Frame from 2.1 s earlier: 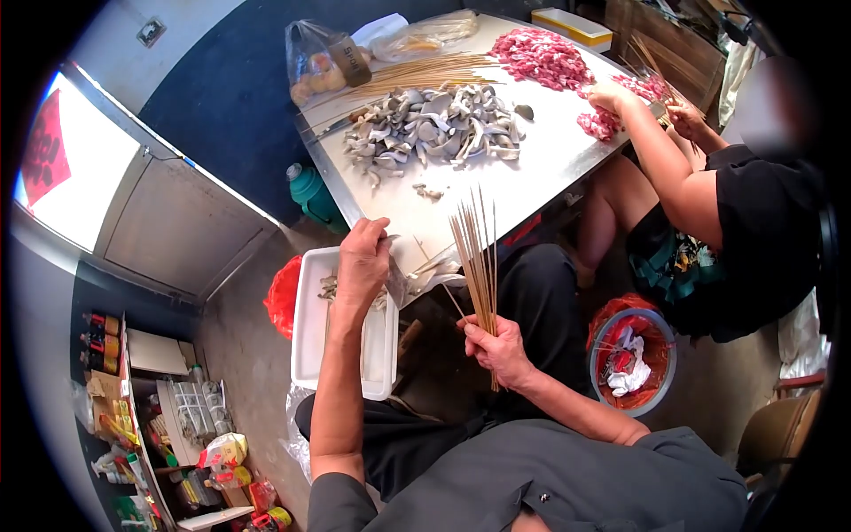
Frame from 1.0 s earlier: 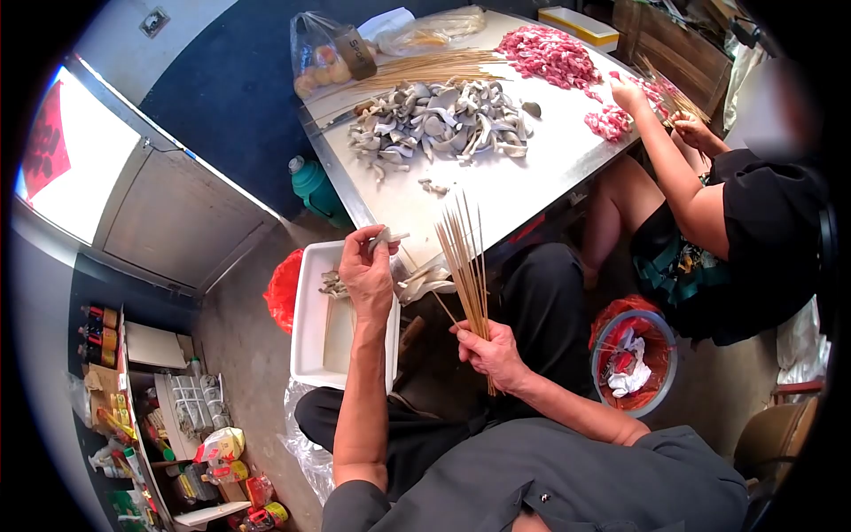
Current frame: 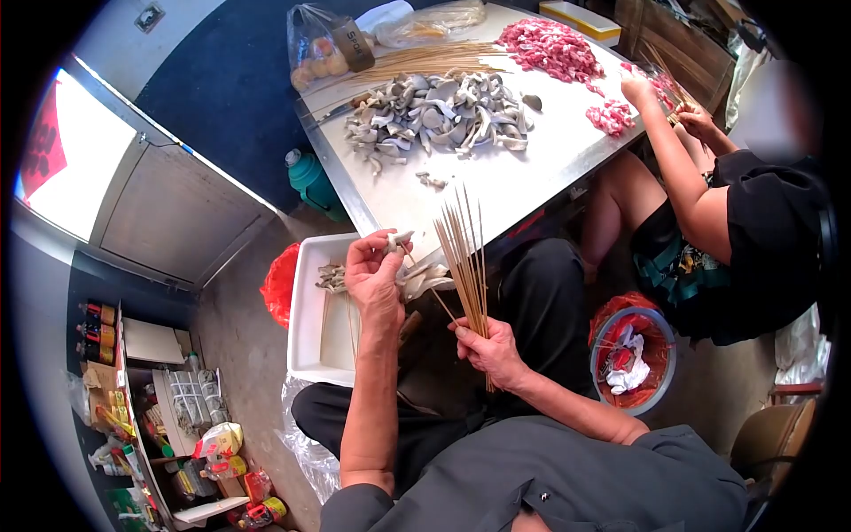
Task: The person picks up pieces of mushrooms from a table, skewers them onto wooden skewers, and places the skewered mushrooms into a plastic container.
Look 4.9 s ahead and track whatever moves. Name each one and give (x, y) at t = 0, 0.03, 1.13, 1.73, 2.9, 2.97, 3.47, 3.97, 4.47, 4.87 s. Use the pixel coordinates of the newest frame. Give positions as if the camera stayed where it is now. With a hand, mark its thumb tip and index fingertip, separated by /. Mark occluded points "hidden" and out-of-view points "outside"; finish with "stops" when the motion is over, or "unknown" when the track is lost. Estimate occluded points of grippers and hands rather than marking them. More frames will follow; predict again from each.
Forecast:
bundle of wooden skewers: (472, 283) (472, 284) (485, 271) (487, 275) (482, 283) (482, 283) (477, 277) (475, 279) (483, 272) (485, 271)
double skewer of mushrooms: (424, 278) (424, 278) (443, 271) (443, 273) (436, 279) (437, 279) (432, 275) (433, 277) (439, 267) (443, 267)
grey oyster mushroom piece: hidden hidden hidden (395, 149) (414, 238) (415, 238) (408, 241) (407, 244) hidden hidden
left hand: (394, 246)/(385, 241) (393, 246)/(385, 241) (385, 151)/(384, 147) (393, 156)/(397, 149) (404, 229)/(411, 225) (404, 232)/(410, 227) (397, 230)/(401, 226) (396, 232)/(400, 228) (393, 194)/(395, 194) (389, 153)/(386, 147)
right hand: (460, 328)/(453, 329) (460, 329)/(453, 328) (472, 314)/(464, 316) (473, 319)/(465, 320) (469, 326)/(462, 327) (470, 325)/(462, 326) (466, 320)/(459, 322) (465, 323)/(458, 324) (470, 315)/(463, 316) (473, 314)/(466, 315)

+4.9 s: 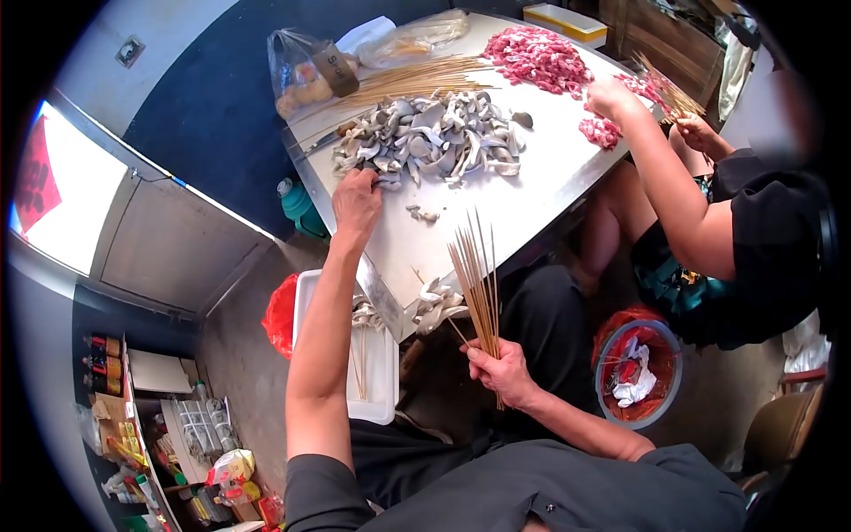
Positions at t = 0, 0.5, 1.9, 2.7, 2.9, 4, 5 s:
double skewer of mushrooms: (439, 305) (438, 303) hidden (436, 294) (436, 293) (420, 310) (440, 293)
grey oyster mushroom piece: (371, 181) (371, 194) (402, 267) hidden hidden hidden hidden
grey oyster mushroom piece: hidden hidden (365, 222) (370, 214) (372, 220) (398, 279) hidden
left hand: (377, 187)/(374, 180) (376, 202)/(371, 200) (397, 276)/(393, 266) (373, 214)/(359, 218) (372, 224)/(369, 220) (385, 274)/(386, 271) (378, 185)/(377, 179)

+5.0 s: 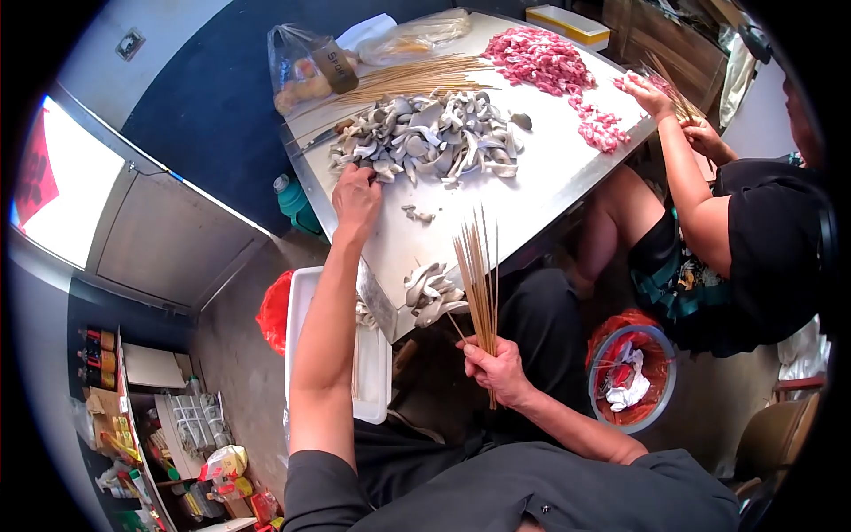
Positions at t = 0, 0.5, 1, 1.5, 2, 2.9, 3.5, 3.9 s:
bundle of wooden skewers: (481, 303) (482, 307) (479, 308) (469, 317) (464, 321) (455, 329) (437, 344) (407, 363)
double skewer of mushrooms: (433, 294) (433, 293) (429, 296) (411, 307) (407, 314) (422, 355) (398, 362) (361, 359)
grey oyster mushroom piece: hidden (385, 206) (384, 224) (388, 262) (382, 277) hidden hidden hidden
left hand: (374, 183)/(373, 178) (379, 213)/(375, 210) (376, 227)/(377, 221) (378, 264)/(380, 261) (373, 275)/(376, 271) (408, 333)/(403, 334) (378, 357)/(369, 349) (362, 376)/(365, 366)
right hand: (468, 346)/(461, 348) (469, 348)/(459, 350) (465, 349)/(457, 351) (457, 360)/(450, 361) (454, 366)/(447, 365) (448, 372)/(445, 375) (437, 383)/(433, 388) (419, 393)/(418, 384)

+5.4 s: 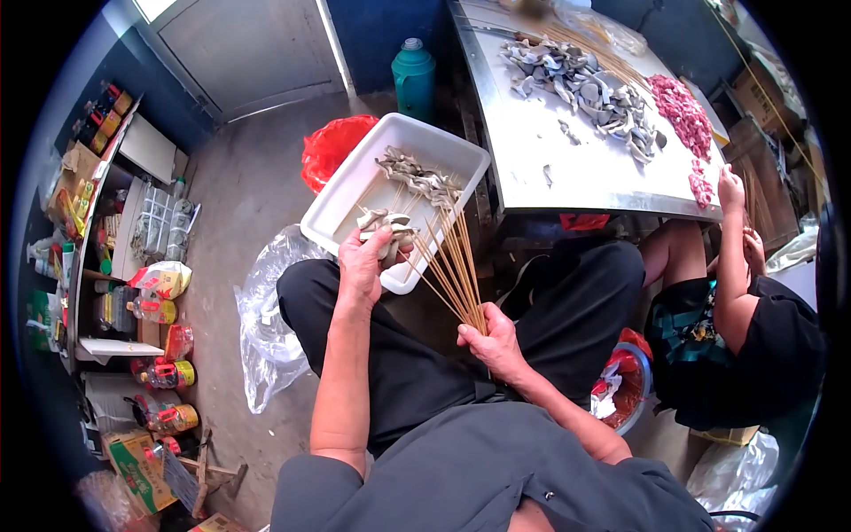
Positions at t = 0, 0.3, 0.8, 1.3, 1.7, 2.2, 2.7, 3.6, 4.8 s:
bundle of wooden skewers: (460, 282) (461, 280) (462, 282) (465, 280) (474, 281) (476, 275) (474, 280) (476, 273) (468, 264)
double skewer of mushrooms: (387, 235) (390, 232) (388, 231) (396, 230) (418, 239) (419, 238) (425, 249) (441, 266) (445, 273)
left hand: (387, 229)/(385, 215) (388, 227)/(385, 216) (386, 225)/(382, 212) (396, 227)/(392, 209) (418, 236)/(415, 219) (395, 215)/(402, 214) (409, 227)/(416, 231) (435, 244)/(438, 244) (444, 250)/(447, 256)
right hand: (462, 326)/(467, 321) (465, 322)/(465, 322) (464, 322)/(464, 326) (467, 320)/(466, 325) (466, 320)/(466, 324) (467, 313)/(467, 317) (468, 321)/(467, 324) (467, 320)/(468, 323) (459, 298)/(454, 302)

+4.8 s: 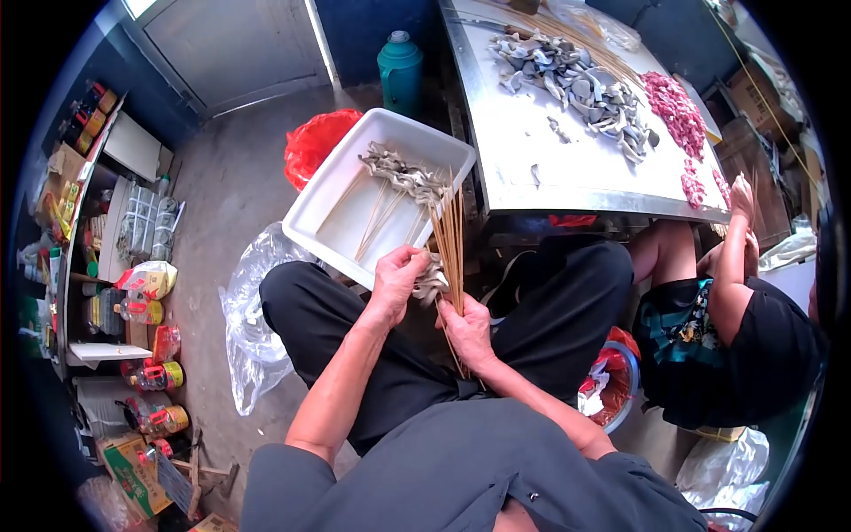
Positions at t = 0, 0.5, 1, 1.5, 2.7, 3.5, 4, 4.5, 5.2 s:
bundle of wooden skewers: (452, 266) (461, 270) (450, 264) (442, 262) (448, 271) (477, 268) (481, 272) (477, 272) (505, 268)
double skewer of mushrooms: (428, 277) (411, 243) (365, 245) (336, 195) (355, 205) stops
left hand: (428, 251)/(431, 258) (369, 244)/(374, 206) (351, 247)/(364, 235) (341, 203)/(336, 204) (425, 109)/(424, 108) (547, 72)/(539, 71) (568, 83)/(571, 77) (590, 84)/(598, 79) (526, 94)/(528, 93)
right hand: (443, 301)/(438, 304) (455, 308)/(448, 311) (450, 305)/(445, 311) (445, 302)/(440, 308) (458, 311)/(445, 305) (481, 308)/(478, 314) (482, 312)/(479, 305) (478, 309)/(477, 308) (501, 311)/(494, 306)

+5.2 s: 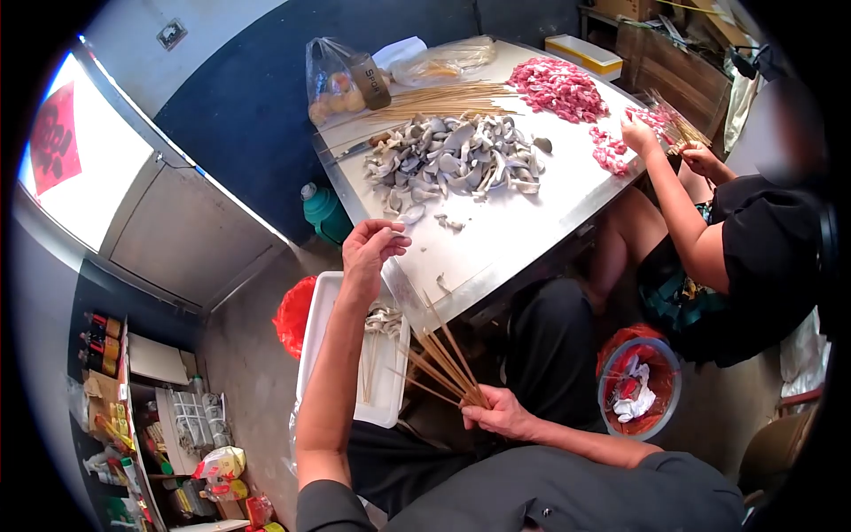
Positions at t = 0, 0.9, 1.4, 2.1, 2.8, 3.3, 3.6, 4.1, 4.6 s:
bundle of wooden skewers: (455, 375) (483, 329) (485, 323) (501, 310) (502, 316) (488, 323) (483, 327) (486, 326) (497, 308)
grey oyster mushroom piece: (398, 233) (420, 286) (431, 293) (462, 298) (464, 303) (445, 311) (442, 319) (444, 319) hidden
grey oyster mushroom piece: (412, 214) (412, 214) (412, 214) (408, 208) (417, 215) (413, 273) (410, 275) (421, 287) (458, 298)
left hand: (389, 230)/(392, 225) (405, 278)/(407, 272) (422, 285)/(412, 275) (411, 217)/(410, 205) (414, 222)/(414, 214) (414, 277)/(409, 267) (411, 281)/(403, 271) (418, 295)/(417, 282) (384, 219)/(384, 213)
right hand: (466, 410)/(462, 407) (478, 363)/(478, 359) (477, 358)/(476, 358) (491, 343)/(489, 344) (492, 349)/(490, 350) (478, 357)/(477, 355) (474, 362)/(473, 362) (476, 362)/(475, 359) (484, 340)/(483, 339)

